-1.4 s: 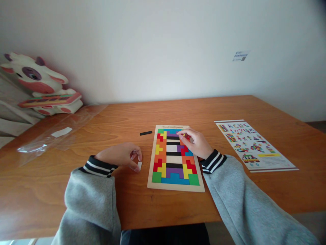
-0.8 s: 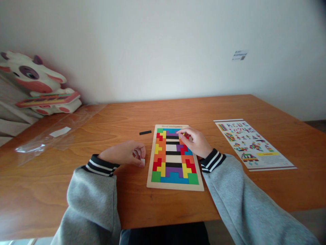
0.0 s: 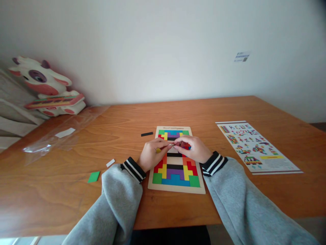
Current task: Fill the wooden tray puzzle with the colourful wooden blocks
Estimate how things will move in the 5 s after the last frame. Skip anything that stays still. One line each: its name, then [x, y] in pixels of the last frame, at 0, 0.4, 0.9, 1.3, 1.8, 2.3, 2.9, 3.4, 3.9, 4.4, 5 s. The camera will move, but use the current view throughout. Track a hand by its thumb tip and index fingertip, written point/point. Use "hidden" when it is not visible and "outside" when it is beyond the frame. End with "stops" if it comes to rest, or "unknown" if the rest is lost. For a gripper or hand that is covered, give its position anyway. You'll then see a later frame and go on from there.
small white rectangular block: [111, 163] [111, 163] [111, 163] [111, 163] [112, 163] [128, 151] [146, 138] stops
green square block: [94, 177] [94, 177] [94, 177] [94, 177] hidden hidden [140, 145] [141, 142] [159, 146] [168, 151] [171, 160]
left hand: [173, 147]/[176, 144] [169, 147]/[173, 141] [155, 142]/[158, 137] [148, 163]/[150, 154] [125, 178]/[112, 157] [147, 150]/[147, 140] [148, 144]/[145, 134] [139, 145]/[143, 142] [156, 149]/[161, 146] [165, 153]/[171, 151] [172, 166]/[173, 163]
right hand: [174, 147]/[173, 146] [177, 138]/[179, 138] [181, 135]/[180, 135] [181, 136]/[181, 136] [180, 139]/[180, 138] [180, 137]/[181, 137] [182, 136]/[181, 136] [182, 135]/[182, 135] [176, 140]/[174, 141] [177, 139]/[174, 139] [178, 139]/[176, 139]

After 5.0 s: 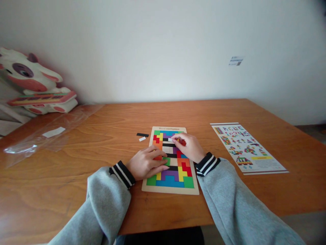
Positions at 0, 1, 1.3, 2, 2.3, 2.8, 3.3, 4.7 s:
left hand: [167, 168]/[169, 164] [165, 161]/[168, 146] [165, 161]/[167, 147] [165, 162]/[168, 147] [165, 161]/[167, 148] [165, 161]/[167, 148] [164, 160]/[166, 148] [164, 160]/[166, 151]
right hand: [174, 140]/[171, 140] [172, 141]/[169, 142] [170, 141]/[168, 142] [168, 145]/[166, 145] [167, 146]/[164, 144] [175, 144]/[167, 143] [177, 138]/[172, 137] [170, 141]/[167, 139]

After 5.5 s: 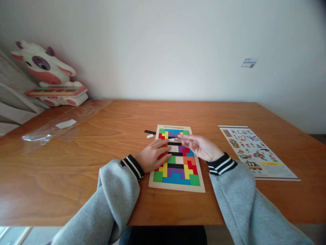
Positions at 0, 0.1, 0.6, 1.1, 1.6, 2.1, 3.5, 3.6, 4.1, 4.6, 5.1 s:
small white rectangular block: [172, 140] [172, 140] [171, 143] [172, 146] [173, 148] [174, 150] stops
black bar block: [150, 132] [150, 132] [150, 132] [150, 132] [151, 132] [148, 134] [148, 135] [151, 135] [169, 143] [172, 143] [174, 142]
left hand: [169, 156]/[172, 150] [169, 156]/[172, 150] [169, 157]/[171, 150] [169, 155]/[172, 150] [149, 136]/[151, 131] [145, 136]/[148, 134] [146, 136]/[147, 132] [149, 137]/[150, 133] [163, 147]/[165, 144] [164, 151]/[169, 144] [165, 152]/[169, 146]
right hand: [184, 137]/[179, 135] [183, 137]/[179, 135] [178, 139]/[174, 139] [174, 149]/[168, 139] [174, 148]/[170, 145] [175, 147]/[172, 142] [183, 138]/[178, 138] [183, 138]/[179, 138] [177, 145]/[171, 141] [176, 147]/[169, 140] [176, 146]/[172, 141]

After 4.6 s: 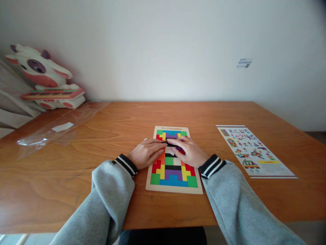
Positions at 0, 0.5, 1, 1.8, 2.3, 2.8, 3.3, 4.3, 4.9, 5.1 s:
small white rectangular block: [172, 152] [172, 152] [172, 152] [172, 149] [172, 148] [173, 146] [195, 136] [176, 160] [175, 154] [176, 154]
small white rectangular block: [146, 140] [146, 140] [146, 140] [146, 140] [148, 141] [149, 142] [149, 142] [151, 145] [166, 150] [175, 157]
left hand: [161, 152]/[167, 145] [162, 153]/[166, 147] [165, 154]/[170, 147] [164, 153]/[168, 146] [149, 141]/[150, 138] [149, 140]/[151, 137] [150, 142]/[151, 140] [151, 147]/[152, 144] [162, 153]/[166, 152] [169, 158]/[172, 157]
right hand: [173, 148]/[167, 141] [174, 147]/[170, 142] [175, 146]/[171, 140] [172, 150]/[170, 146] [170, 148]/[169, 144] [170, 147]/[169, 143] [195, 137]/[197, 133] [177, 160]/[174, 160] [175, 165]/[173, 156] [177, 162]/[174, 154]

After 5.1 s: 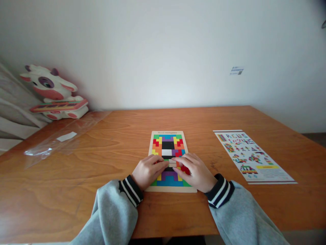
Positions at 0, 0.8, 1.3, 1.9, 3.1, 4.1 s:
wooden puzzle tray: [169, 160] [169, 160] [169, 160] [169, 160] [169, 160] [159, 160]
small white rectangular block: [172, 161] [172, 169] [172, 169] [172, 169] [172, 169] [159, 162]
small white rectangular block: [167, 151] [167, 151] [167, 151] [167, 151] [167, 151] [156, 151]
small white rectangular block: [171, 165] [173, 174] [173, 174] [173, 174] [173, 174] [158, 167]
green square block: [166, 167] [166, 167] [166, 167] [166, 167] [166, 167] [153, 164]
black bar block: [168, 145] [168, 145] [168, 145] [168, 145] [168, 145] [159, 144]
bunch of colourful wooden blocks: [169, 161] [169, 161] [169, 161] [169, 161] [169, 161] [158, 162]
left hand: [167, 165]/[170, 164] [163, 159]/[166, 152] [159, 157]/[160, 146] [162, 182]/[154, 161] [162, 209]/[155, 177] [149, 195]/[155, 163]
right hand: [174, 169]/[172, 161] [173, 174]/[172, 169] [177, 171]/[175, 153] [189, 177]/[190, 155] [201, 182]/[197, 172] [204, 182]/[199, 168]

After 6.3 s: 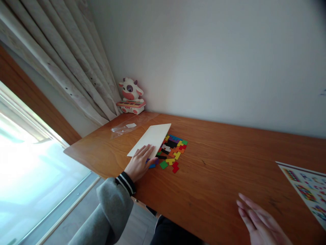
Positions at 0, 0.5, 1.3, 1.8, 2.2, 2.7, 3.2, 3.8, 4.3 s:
wooden puzzle tray: [151, 141] [153, 131] [185, 148] [212, 161] [215, 166] [214, 170] stops
left hand: [156, 158]/[155, 147] [139, 145]/[139, 139] [155, 153]/[159, 153] [194, 173]/[197, 175] [195, 177]/[191, 185] [183, 175]/[184, 158] [196, 161]/[200, 153] [194, 146]/[196, 136] [184, 145]/[177, 136]
right hand: [255, 215]/[249, 205] [255, 215]/[247, 203] [246, 212]/[238, 199] [244, 209]/[241, 194] [251, 212]/[248, 197] [247, 211]/[245, 202] [246, 181]/[242, 179] [234, 159]/[234, 156] [233, 159]/[233, 154]

